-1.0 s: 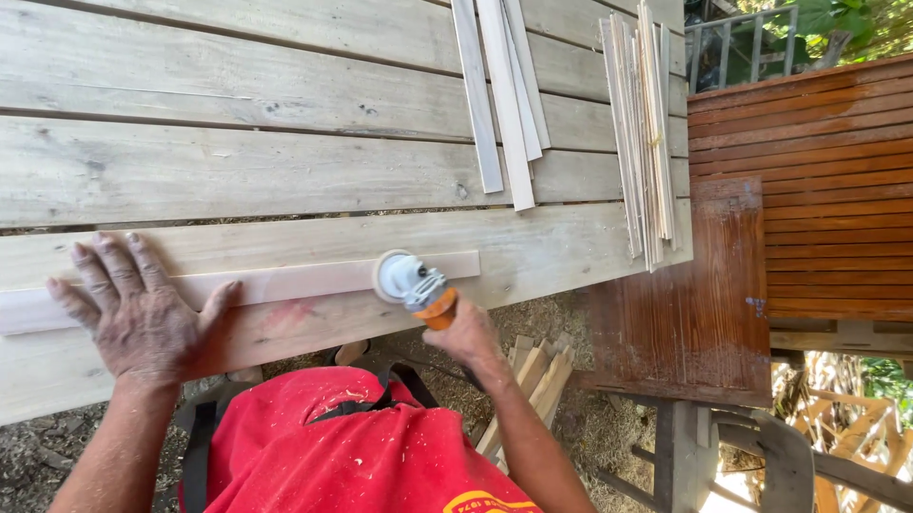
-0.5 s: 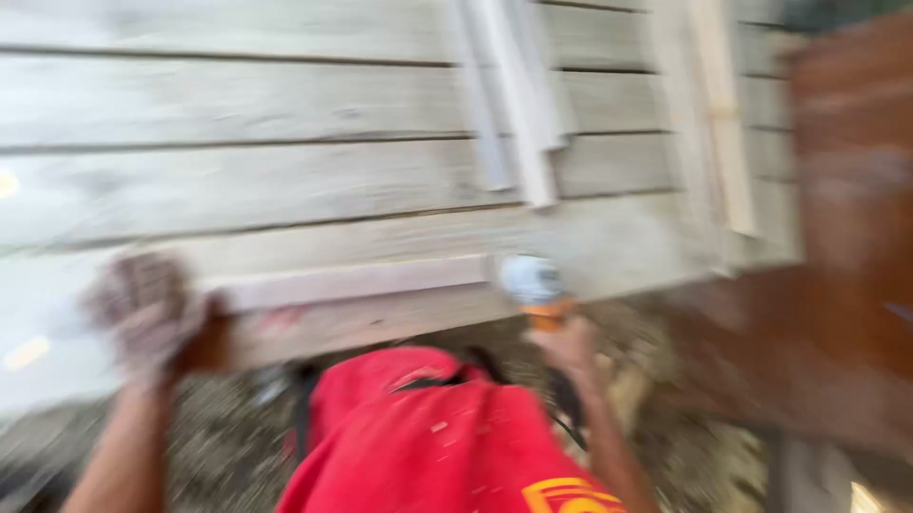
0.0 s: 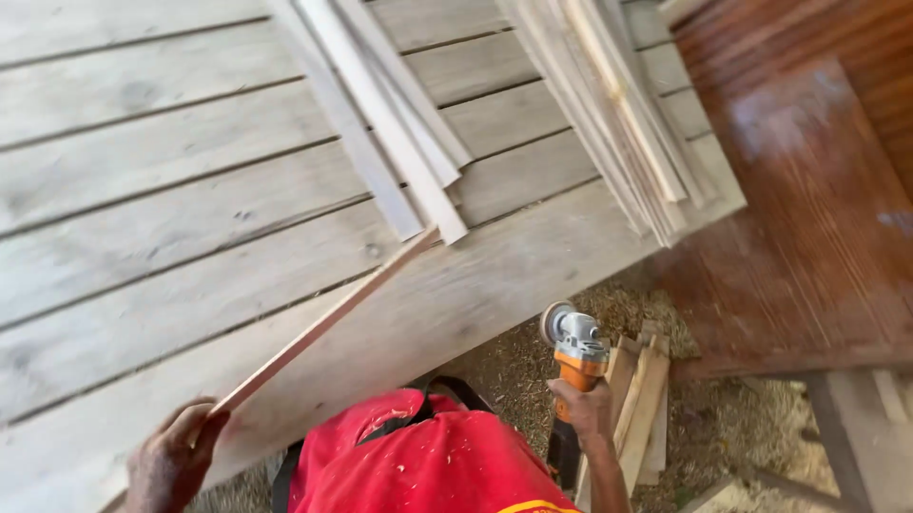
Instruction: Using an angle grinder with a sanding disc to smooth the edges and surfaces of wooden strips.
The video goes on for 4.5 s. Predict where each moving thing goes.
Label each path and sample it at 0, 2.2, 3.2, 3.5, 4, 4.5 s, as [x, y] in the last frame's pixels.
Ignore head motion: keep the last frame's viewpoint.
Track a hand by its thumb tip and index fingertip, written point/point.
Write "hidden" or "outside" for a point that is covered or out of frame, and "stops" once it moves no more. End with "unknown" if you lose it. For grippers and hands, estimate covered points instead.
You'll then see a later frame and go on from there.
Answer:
orange angle grinder with sanding disc: [576, 368] hidden [503, 334] [456, 315] [254, 395] [348, 351]
long pale wooden strip: [278, 362] [263, 364] [192, 379] stops
left hand: [225, 414]/[217, 408] [189, 441]/[184, 384] [90, 412]/[49, 368] [98, 419]/[47, 381] [103, 410]/[75, 377] [94, 413]/[65, 381]

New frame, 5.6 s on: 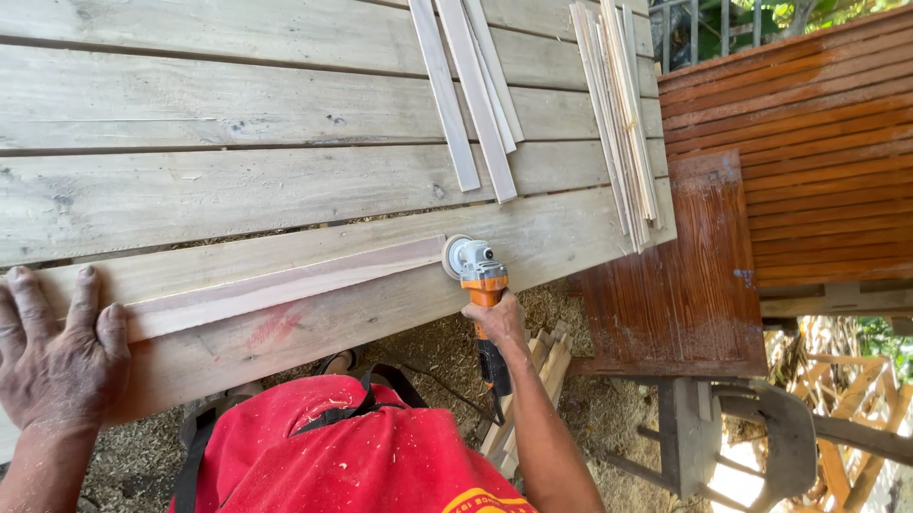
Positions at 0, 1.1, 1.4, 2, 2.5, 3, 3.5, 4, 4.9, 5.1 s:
orange angle grinder with sanding disc: [485, 291] [365, 299] [455, 280] [400, 281] [244, 327] [137, 348] [158, 311] [434, 269] [569, 349] [527, 332]
long pale wooden strip: [235, 298] [235, 298] [235, 298] [235, 298] [235, 298] [235, 298] [235, 298] [270, 330] [62, 109] [152, 259]
left hand: [111, 306]/[79, 269] [117, 310]/[93, 270] [112, 311]/[85, 272] [6, 375]/outside [17, 373]/outside outside outside [285, 333]/[298, 295] [72, 216]/[71, 194] [145, 253]/[114, 248]
right hand: [468, 311]/[485, 300] [361, 339]/[376, 297] [443, 313]/[460, 293] [398, 316]/[419, 280] [268, 368]/[264, 309] [175, 384]/[161, 324] [177, 361]/[178, 311] [410, 302]/[423, 280] [542, 361]/[547, 347] [503, 347]/[509, 332]

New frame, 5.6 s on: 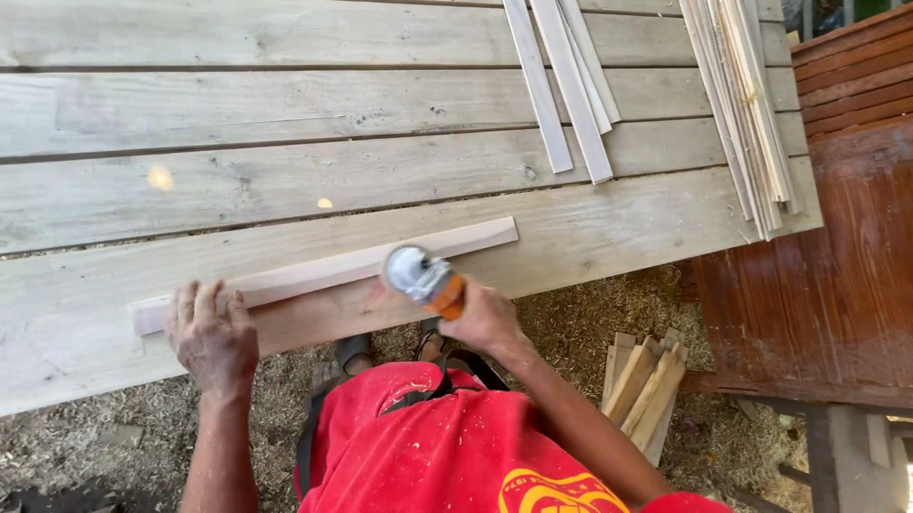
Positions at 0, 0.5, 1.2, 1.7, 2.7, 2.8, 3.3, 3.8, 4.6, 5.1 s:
orange angle grinder with sanding disc: [437, 288] [420, 270] [529, 244] [518, 235] [354, 283] [441, 270] [592, 336] [546, 245] [356, 278] [496, 246]
long pale wooden strip: [328, 272] [319, 271] [319, 271] [319, 271] [319, 271] [329, 282] [296, 257] [297, 265] stops
left hand: [242, 298]/[231, 298] [265, 301]/[189, 270] [262, 301]/[192, 278] [255, 309]/[184, 282] [166, 305]/[152, 272] [248, 294]/[253, 252] [295, 278]/[310, 263] [219, 288]/[201, 272] stops
right hand: [440, 327]/[458, 283] [429, 309]/[444, 270] [517, 272]/[535, 255] [506, 268]/[522, 247] [369, 321]/[380, 275] [434, 312]/[455, 277] [565, 348]/[578, 339] [529, 272]/[548, 258] [368, 314]/[380, 268] [491, 281]/[508, 250]

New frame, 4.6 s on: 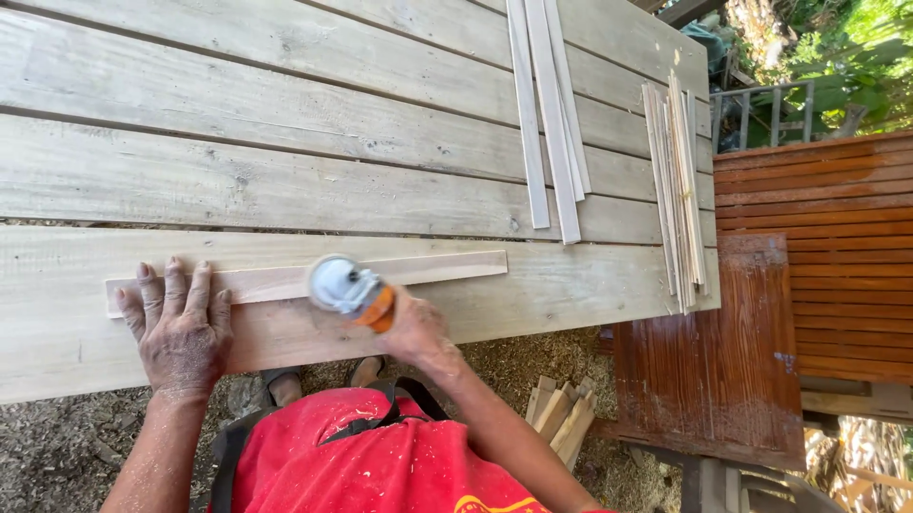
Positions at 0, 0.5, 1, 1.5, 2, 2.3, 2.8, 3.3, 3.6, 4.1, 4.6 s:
orange angle grinder with sanding disc: [365, 299] [494, 289] [533, 303] [448, 305] [381, 291] [483, 288] [595, 352] [602, 394] [568, 334] [391, 320] [472, 303]
long pale wooden strip: [304, 281] [304, 281] [304, 281] [304, 281] [304, 281] [304, 281] [344, 280] [306, 201] [347, 276] [336, 295] [336, 295]
left hand: [222, 290]/[203, 270] [222, 291]/[203, 270] [209, 295]/[188, 272] [230, 288]/[212, 267] [221, 279]/[211, 259] [216, 284]/[205, 263] [393, 291]/[389, 249] [352, 294]/[343, 285] [345, 296]/[347, 312] [287, 309]/[248, 278] [300, 319]/[257, 281]
right hand: [372, 338]/[389, 293] [486, 322]/[503, 295] [518, 324]/[533, 314] [447, 336]/[463, 301] [389, 328]/[401, 287] [474, 321]/[491, 294] [572, 351]/[577, 347] [583, 392]/[584, 387] [542, 352]/[545, 341] [407, 356]/[421, 316] [472, 342]/[489, 307]

